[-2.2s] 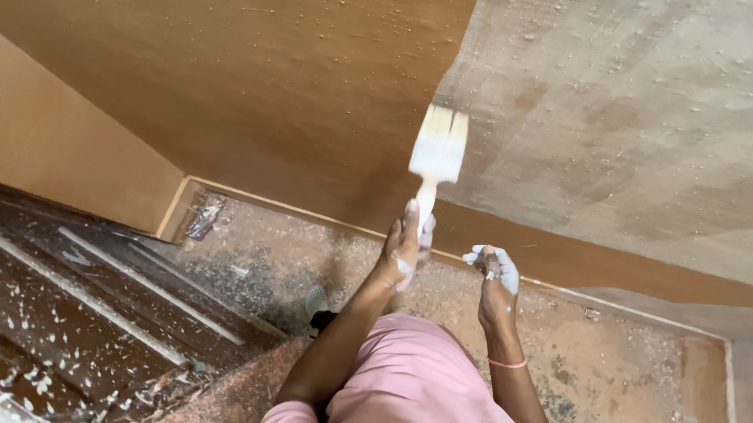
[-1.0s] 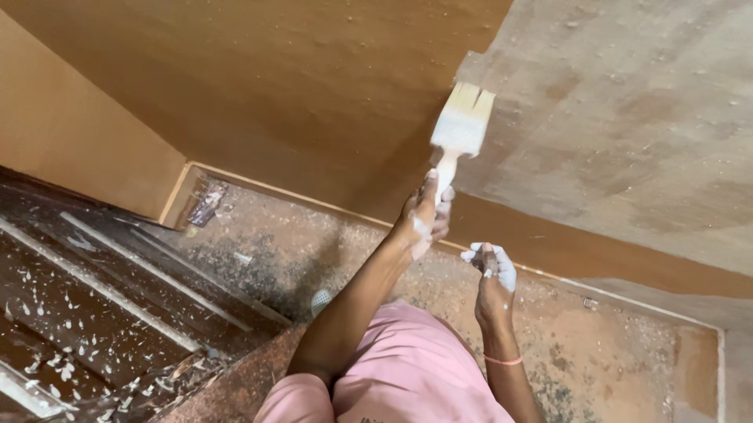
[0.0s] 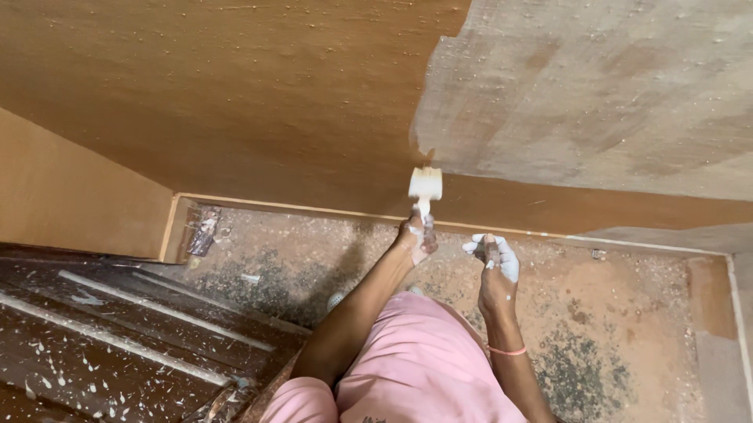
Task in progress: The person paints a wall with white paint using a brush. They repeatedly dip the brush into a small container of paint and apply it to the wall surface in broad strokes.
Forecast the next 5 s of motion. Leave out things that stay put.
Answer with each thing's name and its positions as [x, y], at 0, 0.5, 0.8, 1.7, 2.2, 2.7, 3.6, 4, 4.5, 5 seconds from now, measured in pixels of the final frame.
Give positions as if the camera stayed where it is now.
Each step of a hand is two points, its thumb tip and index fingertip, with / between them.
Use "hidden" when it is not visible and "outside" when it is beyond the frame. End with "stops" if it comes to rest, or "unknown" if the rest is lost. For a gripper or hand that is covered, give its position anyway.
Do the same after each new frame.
white paintbrush with yellow bristles: [425, 192] [446, 156] [417, 197] [417, 192] [421, 184] [436, 174] [464, 154] [428, 191] [489, 146] [446, 164]
left hand: [414, 200]/[428, 220] [426, 189]/[443, 211] [414, 202]/[420, 220] [407, 200]/[420, 219] [413, 201]/[427, 218] [419, 199]/[433, 220] [443, 195]/[451, 200] [424, 209]/[437, 215] [467, 192]/[470, 195] [445, 197]/[453, 207]
right hand: [489, 238]/[475, 240] [490, 235]/[476, 237] [488, 234]/[474, 236] [480, 235]/[466, 238] [476, 238]/[463, 241] [448, 197]/[434, 211] [457, 189]/[444, 185] [431, 203]/[420, 207] [489, 181]/[470, 173] [455, 185]/[440, 186]

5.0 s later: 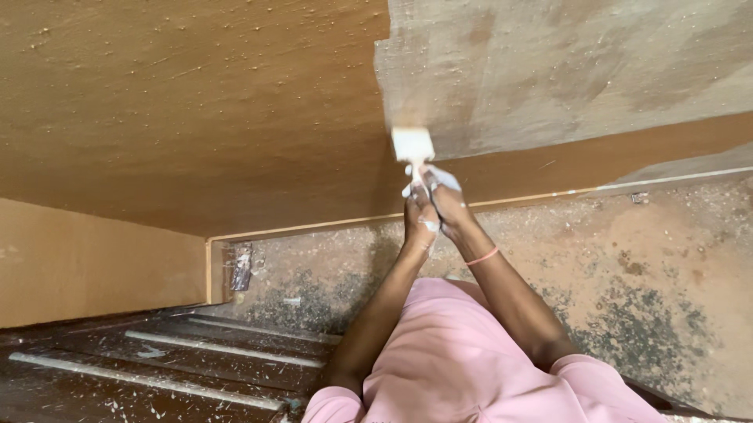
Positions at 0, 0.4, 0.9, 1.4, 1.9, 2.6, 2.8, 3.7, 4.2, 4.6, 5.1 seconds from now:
white paintbrush with yellow bristles: [414, 152] [443, 110] [418, 120] [421, 104] [421, 132] [431, 185] [456, 137] [462, 144] [427, 183] [460, 148] [442, 166]
left hand: [424, 184]/[436, 191] [442, 171]/[450, 174] [434, 172]/[451, 183] [433, 165]/[453, 178] [430, 180]/[446, 185] [436, 199]/[450, 200] [453, 183]/[464, 190] [455, 188]/[462, 197] [437, 200]/[451, 205] [467, 195]/[470, 199] [455, 189]/[464, 185]
right hand: [424, 171]/[412, 175] [451, 148]/[431, 145] [428, 152]/[414, 153] [436, 140]/[418, 145] [434, 162]/[419, 163] [438, 191]/[430, 197] [460, 169]/[449, 166] [464, 173]/[452, 166] [432, 188]/[425, 202] [472, 171]/[456, 170] [452, 175]/[443, 184]

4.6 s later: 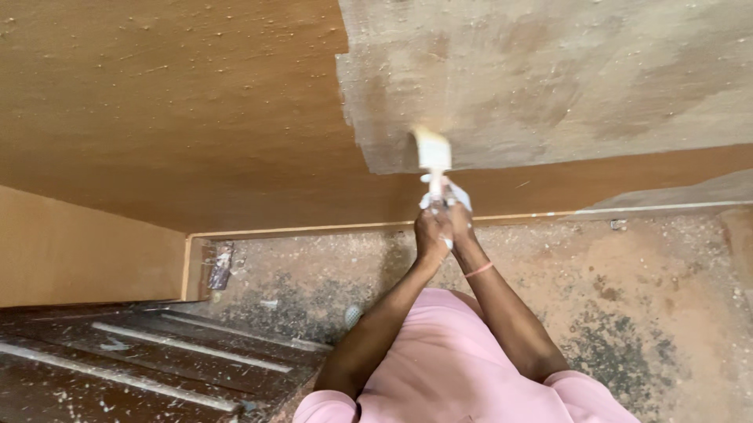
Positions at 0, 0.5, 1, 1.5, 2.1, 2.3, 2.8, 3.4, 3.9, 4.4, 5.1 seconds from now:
white paintbrush with yellow bristles: [435, 160] [417, 176] [450, 133] [454, 127] [405, 135] [478, 113] [436, 89] [378, 87] [383, 142] [432, 95] [494, 85]
left hand: [439, 205]/[443, 210] [429, 200]/[438, 196] [449, 180]/[461, 183] [450, 180]/[461, 183] [421, 186]/[435, 186] [411, 175]/[440, 185] [356, 179]/[376, 183] [366, 191]/[377, 199] [389, 206]/[396, 212] [398, 220]/[403, 223] [390, 194]/[368, 177]
right hand: [444, 183]/[429, 181] [426, 185]/[417, 193] [458, 162]/[443, 164] [456, 163]/[443, 158] [419, 158]/[403, 156] [468, 142]/[446, 127] [452, 115]/[429, 113] [400, 107]/[378, 106] [396, 154]/[376, 153] [437, 121]/[410, 112] [498, 111]/[474, 104]

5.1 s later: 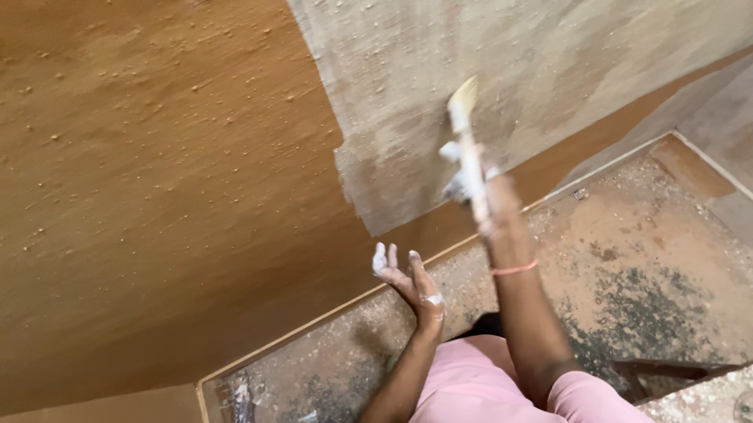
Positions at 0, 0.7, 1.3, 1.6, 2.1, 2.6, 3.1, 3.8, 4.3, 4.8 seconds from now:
white paintbrush with yellow bristles: [465, 135] [534, 96] [543, 110] [448, 210] [468, 160] [441, 192] [440, 218] [471, 186] [447, 208] [497, 152]
left hand: [411, 257]/[384, 250] [395, 171]/[368, 172] [396, 201]/[384, 194] [402, 203]/[391, 193] [410, 202]/[379, 198] [411, 200]/[373, 200] [408, 205]/[369, 204] [425, 192]/[385, 190] [428, 188]/[390, 186] [415, 193]/[372, 195]
right hand: [479, 154]/[453, 155] [551, 115]/[523, 117] [545, 141]/[524, 142] [459, 213]/[450, 223] [479, 183]/[462, 187] [449, 216]/[440, 218] [447, 226]/[441, 235] [479, 206]/[469, 201] [467, 219]/[458, 215] [506, 191]/[504, 186]

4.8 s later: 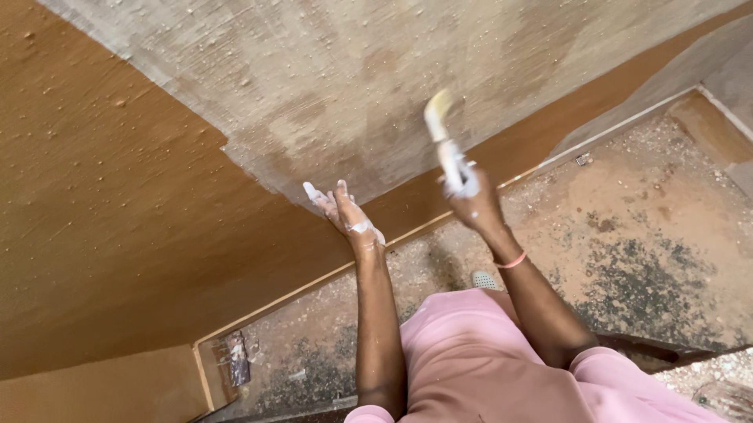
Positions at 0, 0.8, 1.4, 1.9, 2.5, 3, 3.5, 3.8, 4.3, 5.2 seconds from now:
white paintbrush with yellow bristles: [441, 136] [388, 171] [402, 138] [478, 68] [486, 78] [341, 165] [394, 113] [384, 129] [376, 140] [362, 148]
left hand: [341, 183]/[305, 184] [336, 189]/[304, 189] [329, 189]/[297, 186] [329, 193]/[298, 188] [317, 204]/[291, 198] [313, 205]/[289, 197] [298, 213]/[276, 204] [304, 212]/[284, 200] stops
right hand: [448, 179]/[450, 173] [430, 193]/[412, 168] [423, 183]/[420, 151] [466, 108]/[482, 80] [458, 136]/[476, 105] [378, 192]/[366, 163] [394, 166]/[402, 135] [411, 168]/[401, 139] [391, 187]/[389, 153] [394, 184]/[386, 159]

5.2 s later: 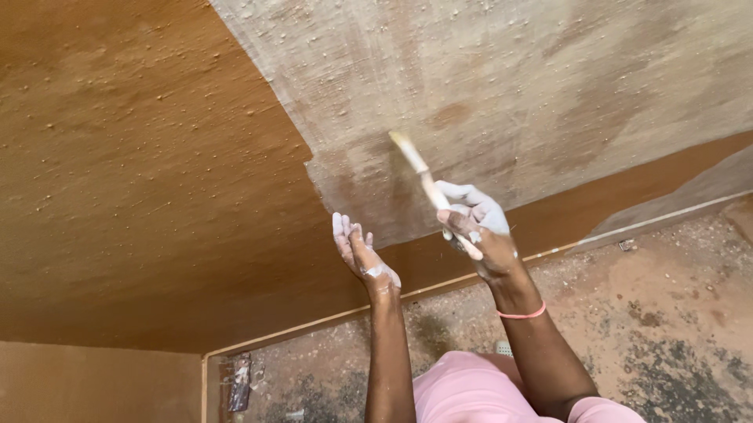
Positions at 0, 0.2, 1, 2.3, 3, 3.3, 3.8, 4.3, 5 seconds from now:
white paintbrush with yellow bristles: [424, 174] [455, 157] [485, 154] [413, 185] [418, 180] [524, 144] [439, 163] [436, 166] [483, 136]
right hand: [448, 210]/[443, 187] [473, 190]/[464, 173] [503, 183]/[496, 171] [454, 204]/[440, 195] [456, 200]/[443, 189] [513, 178]/[512, 166] [462, 194]/[451, 184] [455, 200]/[450, 188] [482, 185]/[488, 167]

